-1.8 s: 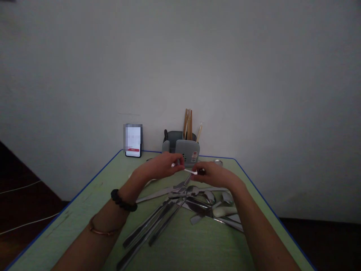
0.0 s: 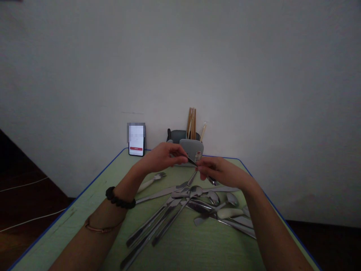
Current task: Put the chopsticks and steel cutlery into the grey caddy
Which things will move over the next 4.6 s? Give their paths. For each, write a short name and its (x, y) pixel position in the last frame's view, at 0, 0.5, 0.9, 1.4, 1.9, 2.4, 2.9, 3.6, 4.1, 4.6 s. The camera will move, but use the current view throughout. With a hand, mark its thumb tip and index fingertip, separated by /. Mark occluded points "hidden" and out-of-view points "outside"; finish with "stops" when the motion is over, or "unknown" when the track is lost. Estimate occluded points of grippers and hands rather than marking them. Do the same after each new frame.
small steel spoon: (196, 164) (198, 166) (197, 161) (204, 149) (200, 149) (172, 126) (168, 137) hidden hidden hidden
left hand: (188, 160)/(186, 160) (187, 157)/(190, 155) (189, 150)/(186, 148) (190, 156)/(189, 156) (184, 159)/(184, 163) (168, 150)/(165, 142) (167, 151)/(166, 143) (169, 153)/(165, 146) (178, 175)/(174, 179) (181, 183)/(176, 182)
right hand: (197, 168)/(199, 174) (194, 168)/(199, 176) (193, 160)/(192, 164) (203, 145)/(205, 147) (208, 141)/(211, 143) (176, 118)/(174, 116) (168, 136)/(168, 136) (182, 137)/(179, 137) (203, 173)/(198, 170) (196, 189)/(190, 183)

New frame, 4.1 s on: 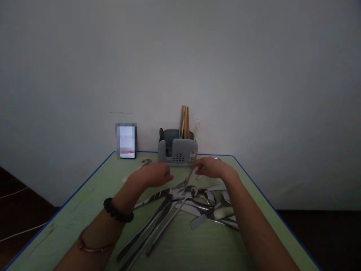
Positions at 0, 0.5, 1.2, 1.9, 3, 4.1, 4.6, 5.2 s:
round steel soup spoon: (189, 175) (186, 182) (197, 181) hidden (187, 163) (191, 162) stops
left hand: (172, 177)/(167, 181) (176, 185)/(170, 184) (172, 175)/(170, 180) (181, 153)/(180, 154) (175, 150)/(169, 154) (182, 147)/(176, 148) (182, 145)/(175, 153) (182, 149)/(176, 156)
right hand: (197, 173)/(192, 170) (190, 190)/(184, 183) (182, 179)/(181, 181) (180, 154)/(183, 162) (179, 160)/(182, 168) (178, 154)/(177, 158) (180, 154)/(179, 157) (180, 157)/(181, 160)

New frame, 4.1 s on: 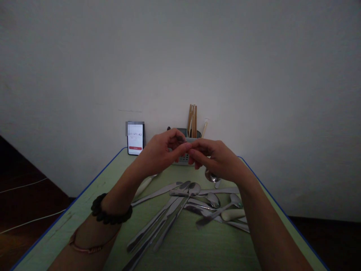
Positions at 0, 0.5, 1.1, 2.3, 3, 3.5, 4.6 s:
round steel soup spoon: (201, 161) (202, 161) (203, 162) (199, 143) (195, 141) (176, 125) (173, 133)
left hand: (193, 146)/(186, 146) (193, 144)/(185, 151) (192, 148)/(185, 155) (189, 152)/(183, 163) (182, 142)/(178, 162) (169, 149)/(165, 142) (171, 152)/(166, 142)
right hand: (188, 153)/(187, 156) (190, 153)/(188, 155) (190, 155)/(191, 159) (212, 128)/(208, 129) (212, 123)/(207, 124) (178, 111)/(175, 113) (176, 126)/(172, 125)

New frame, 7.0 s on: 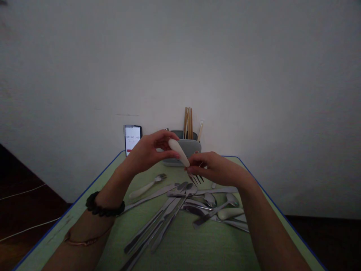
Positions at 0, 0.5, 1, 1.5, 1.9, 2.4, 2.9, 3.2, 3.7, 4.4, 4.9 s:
white-handled fork: (186, 160) (185, 161) (186, 159) (189, 152) (191, 142) (190, 141) (187, 147) (187, 143) (179, 123) (168, 141) (167, 139)
left hand: (181, 155)/(178, 141) (186, 154)/(190, 143) (187, 153)/(183, 143) (186, 153)/(184, 149) (182, 151)/(184, 156) (183, 155)/(180, 149) (179, 156)/(176, 163) (175, 152)/(174, 158) (161, 152)/(159, 150) (164, 164)/(164, 153) (164, 165)/(164, 157)
right hand: (188, 169)/(189, 173) (185, 158)/(187, 160) (185, 156)/(183, 148) (189, 145)/(192, 140) (204, 131)/(204, 125) (205, 130)/(208, 129) (196, 140)/(197, 132) (195, 138)/(195, 131) (178, 120)/(175, 113) (167, 139)/(166, 138) (170, 136)/(166, 135)

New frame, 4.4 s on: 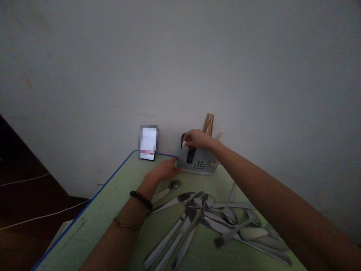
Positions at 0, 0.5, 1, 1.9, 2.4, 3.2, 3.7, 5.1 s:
white-handled spork: (165, 192) (165, 192) (165, 192) (165, 183) (180, 184) (189, 182) (192, 183) (196, 180)
white-handled fork: (261, 233) (261, 233) (261, 233) (312, 229) (262, 206) (252, 205) (242, 199) (242, 199)
left hand: (180, 170)/(178, 158) (180, 172)/(179, 162) (181, 179)/(174, 182) (163, 189)/(161, 187) (179, 186)/(175, 184) (185, 186)/(182, 181) (187, 187)/(185, 181) (182, 177)/(178, 169)
right hand: (186, 145)/(184, 144) (189, 142)/(184, 140) (205, 176)/(197, 173) (273, 207)/(271, 200) (241, 200)/(243, 189) (254, 194)/(256, 183) (234, 192)/(227, 181) (204, 189)/(195, 181)

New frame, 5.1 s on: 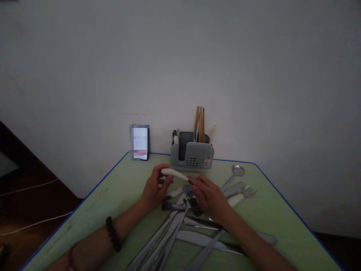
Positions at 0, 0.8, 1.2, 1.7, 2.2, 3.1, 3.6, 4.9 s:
white-handled spork: (184, 178) (185, 185) (185, 182) (200, 180) (196, 185) (183, 136) (178, 140) (183, 146)
left hand: (171, 175)/(167, 167) (176, 179)/(174, 171) (179, 185)/(179, 182) (182, 197)/(180, 198) (179, 200)/(179, 201) (177, 187)/(179, 188) stops
right hand: (193, 186)/(185, 178) (189, 191)/(188, 196) (190, 190)/(186, 192) (192, 185)/(189, 184) (187, 191)/(185, 191) (181, 133)/(179, 126) (175, 137)/(173, 137) (182, 129)/(178, 130)

